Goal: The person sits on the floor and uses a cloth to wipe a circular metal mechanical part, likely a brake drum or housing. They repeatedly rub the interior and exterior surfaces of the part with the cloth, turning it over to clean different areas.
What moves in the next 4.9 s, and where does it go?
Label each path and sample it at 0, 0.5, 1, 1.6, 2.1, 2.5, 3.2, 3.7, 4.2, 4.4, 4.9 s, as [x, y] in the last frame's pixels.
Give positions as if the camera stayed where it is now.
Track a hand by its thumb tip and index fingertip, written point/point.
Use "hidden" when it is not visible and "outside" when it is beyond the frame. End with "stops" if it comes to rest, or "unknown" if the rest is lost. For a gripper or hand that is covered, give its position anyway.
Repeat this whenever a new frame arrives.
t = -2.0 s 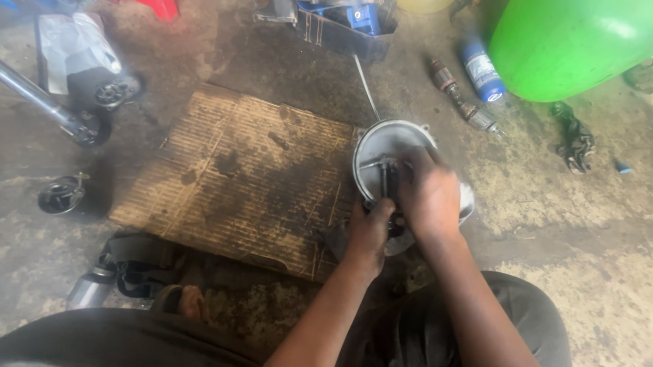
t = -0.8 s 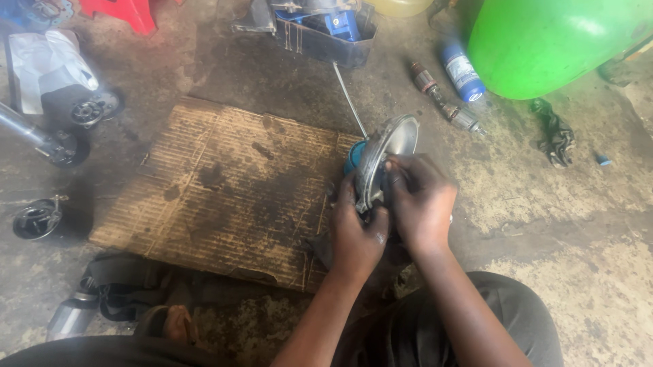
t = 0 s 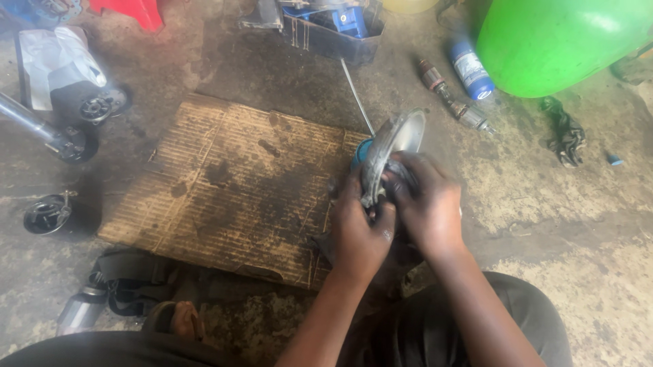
round silver metal cover: [394, 159] [410, 172] [415, 173] [390, 164] [392, 163] [391, 165] [360, 149] [367, 150] [374, 166] [364, 167] [321, 163]
dirty grey cloth: [398, 194] [415, 213] [414, 213] [414, 215] [394, 224] [399, 217] [374, 228] [367, 227] [398, 224] [378, 226] [368, 239]
left hand: [388, 202]/[374, 165] [399, 215]/[380, 166] [400, 215]/[386, 169] [379, 199]/[371, 181] [378, 199]/[372, 179] [374, 199]/[366, 179] [348, 196]/[327, 181] [355, 200]/[344, 177] [350, 198]/[332, 176] [335, 192]/[324, 168] [287, 178]/[272, 163]
right hand: [392, 176]/[398, 158] [415, 176]/[405, 170] [420, 191]/[423, 179] [433, 171]/[429, 161] [397, 175]/[399, 163] [396, 175]/[395, 164] [379, 206]/[357, 186] [370, 196]/[360, 177] [407, 172]/[407, 157] [389, 191]/[378, 170] [416, 183]/[405, 170]

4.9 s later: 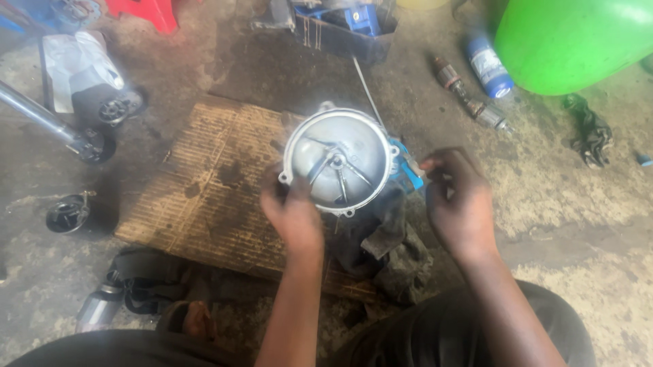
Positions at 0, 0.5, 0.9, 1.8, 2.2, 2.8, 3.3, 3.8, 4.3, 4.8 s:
round silver metal cover: [338, 160] [321, 143] [336, 135] [389, 163] [371, 144] [350, 134] [348, 143] [377, 147] [365, 140] [375, 143]
dirty grey cloth: [386, 236] [366, 220] [406, 187] [456, 163] [403, 143] [400, 162] [400, 132] [415, 155] [421, 189] [403, 168]
left hand: [304, 176]/[289, 160] [322, 187]/[318, 177] [345, 185]/[336, 167] [382, 202]/[375, 165] [373, 192]/[340, 166] [370, 190]/[326, 165] [361, 196]/[356, 180] [380, 196]/[365, 170] [370, 189]/[354, 169] [371, 194]/[354, 160]
right hand: [436, 180]/[424, 167] [365, 228]/[369, 217] [447, 158]/[457, 157] [401, 173]/[392, 155] [421, 161]/[421, 151] [412, 165]/[416, 152] [372, 182]/[363, 172] [445, 170]/[440, 166] [459, 159]/[470, 153] [384, 189]/[376, 165]

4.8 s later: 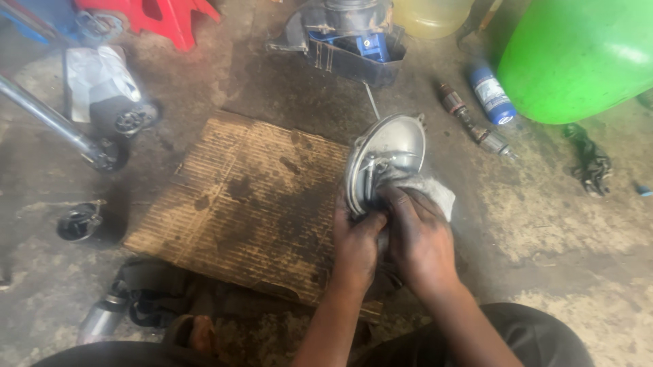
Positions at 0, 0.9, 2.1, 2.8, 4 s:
round silver metal cover: [387, 164] [380, 168] [388, 173] [351, 174] [381, 186]
dirty grey cloth: [418, 192] [430, 197] [428, 177] [411, 217] [442, 180]
left hand: [382, 214]/[364, 179] [380, 214]/[372, 190] [372, 215]/[364, 184] [341, 209]/[317, 193] [372, 216]/[370, 205]
right hand: [395, 210]/[388, 186] [403, 222]/[386, 197] [410, 199]/[406, 176] [435, 201]/[427, 191] [406, 201]/[400, 198]

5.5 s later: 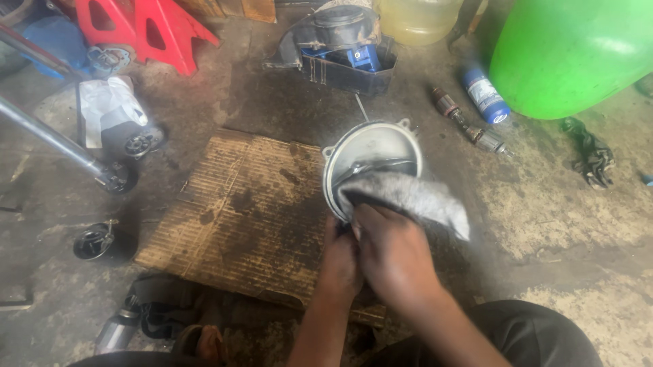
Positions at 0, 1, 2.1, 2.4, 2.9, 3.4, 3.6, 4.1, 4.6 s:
round silver metal cover: [372, 168] [356, 177] [363, 177] [360, 178] [359, 177] [374, 184] [372, 183] [371, 180] [358, 181]
dirty grey cloth: [408, 197] [482, 223] [414, 181] [404, 192] [462, 199] [442, 177] [431, 167] [421, 175] [408, 177]
left hand: [363, 218]/[368, 197] [373, 216]/[376, 203] [362, 227]/[354, 208] [358, 227]/[341, 202] [357, 222]/[351, 212] [367, 230]/[354, 208] [365, 226]/[353, 207] [368, 229]/[358, 201] [357, 225]/[345, 204]
right hand: [377, 233]/[362, 224] [571, 193]/[535, 181] [403, 229]/[391, 228] [392, 241]/[383, 230] [530, 170]/[496, 156] [448, 189]/[443, 185] [413, 211]/[396, 198] [403, 221]/[396, 214] [402, 222]/[384, 212]

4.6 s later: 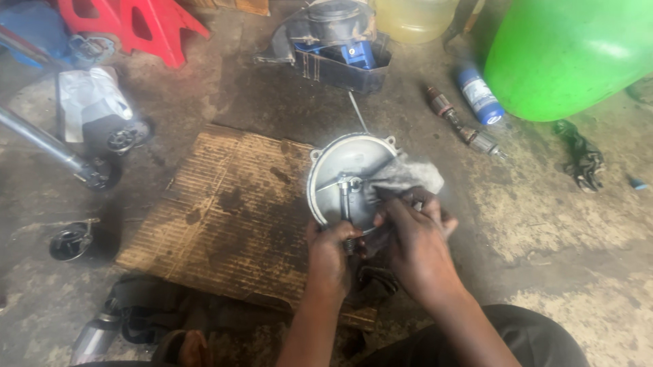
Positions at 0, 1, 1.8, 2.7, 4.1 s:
round silver metal cover: [353, 182] [396, 197] [412, 207] [414, 209] [419, 212]
dirty grey cloth: [404, 179] [429, 195] [475, 195] [465, 188] [461, 233]
left hand: [350, 227]/[338, 205] [384, 247]/[386, 207] [388, 248]/[386, 199] [392, 248]/[394, 199] [392, 254]/[391, 209]
right hand: [396, 225]/[378, 215] [400, 211]/[393, 206] [494, 181]/[492, 182] [453, 186]/[468, 176] [481, 186]/[481, 179]

